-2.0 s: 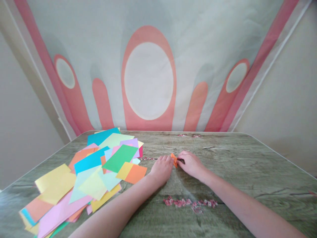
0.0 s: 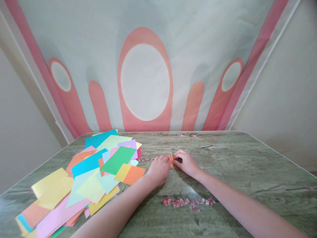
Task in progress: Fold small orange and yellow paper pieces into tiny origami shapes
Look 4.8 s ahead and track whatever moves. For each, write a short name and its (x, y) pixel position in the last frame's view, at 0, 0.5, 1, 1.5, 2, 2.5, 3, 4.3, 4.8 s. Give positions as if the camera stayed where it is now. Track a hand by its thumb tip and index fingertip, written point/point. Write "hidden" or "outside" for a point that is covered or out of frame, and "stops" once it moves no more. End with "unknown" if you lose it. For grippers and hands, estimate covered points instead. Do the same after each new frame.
small folded orange paper: (171, 161) (170, 160) (169, 159) (175, 166) (177, 169) (176, 169) (177, 169) (179, 163) (177, 158)
left hand: (168, 169)/(171, 164) (170, 164)/(166, 158) (169, 160)/(167, 161) (176, 164)/(174, 157) (176, 162)/(176, 165) (176, 161)/(176, 165) (175, 160)/(176, 165) (178, 163)/(176, 166) (174, 160)/(174, 163)
right hand: (174, 161)/(174, 161) (172, 162)/(174, 161) (172, 159)/(173, 161) (176, 163)/(176, 165) (177, 164)/(177, 168) (177, 164)/(177, 168) (176, 165)/(176, 170) (180, 161)/(179, 167) (176, 165)/(178, 170)

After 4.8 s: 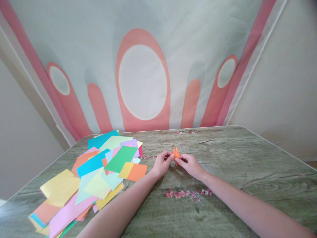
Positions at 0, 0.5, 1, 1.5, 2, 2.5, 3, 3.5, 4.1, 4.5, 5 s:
small folded orange paper: (176, 153) (176, 153) (175, 153) (175, 158) (177, 156) (180, 161) (178, 160) stops
left hand: (174, 156)/(174, 159) (174, 154)/(174, 158) (176, 156)/(175, 158) (177, 158)/(176, 161) (174, 155)/(175, 160) (179, 159)/(182, 157) (177, 158)/(178, 162) (179, 160)/(180, 163) stops
right hand: (176, 160)/(178, 165) (175, 160)/(176, 166) (175, 161)/(178, 166) (178, 158)/(178, 161) (179, 155)/(178, 157) (179, 159)/(174, 160) (183, 153)/(181, 151) (182, 155)/(179, 151) (182, 155)/(179, 152) (182, 155)/(179, 152) (182, 156)/(179, 154)

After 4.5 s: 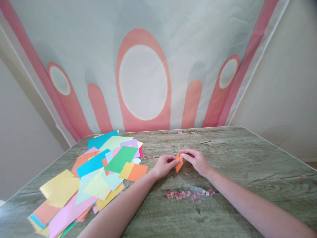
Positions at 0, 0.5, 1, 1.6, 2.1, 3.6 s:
small folded orange paper: (179, 163) (179, 163) (176, 165) (176, 165) (176, 165) (173, 164)
right hand: (183, 155)/(180, 153) (183, 157)/(180, 155) (182, 159)/(180, 159) stops

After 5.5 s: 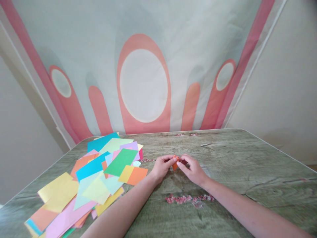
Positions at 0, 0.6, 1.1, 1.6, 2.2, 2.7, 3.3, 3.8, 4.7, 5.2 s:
small folded orange paper: (175, 163) (177, 161) (178, 157) (181, 156) (177, 163) stops
right hand: (180, 163)/(179, 164) (180, 161)/(180, 164) (182, 158)/(182, 161) (184, 156)/(184, 159) (181, 159)/(182, 161) (180, 168)/(178, 167) (180, 164)/(179, 166) (179, 162)/(180, 164) stops

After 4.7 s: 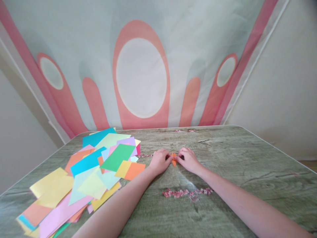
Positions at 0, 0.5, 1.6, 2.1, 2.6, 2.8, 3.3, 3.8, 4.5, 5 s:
left hand: (173, 157)/(170, 159) (172, 157)/(170, 159) (173, 158)/(171, 156) (172, 164)/(173, 163) (169, 164)/(173, 161) (169, 164)/(172, 162) (168, 163)/(173, 162) (171, 161)/(171, 154) (174, 155)/(171, 149) (175, 156)/(172, 152)
right hand: (176, 157)/(179, 160) (175, 158)/(179, 160) (177, 161)/(175, 163) (176, 163)/(177, 164) (179, 163)/(178, 164) (181, 163)/(178, 165) (181, 157)/(178, 157) (175, 159)/(178, 159) (174, 159)/(175, 159) (178, 158)/(177, 158)

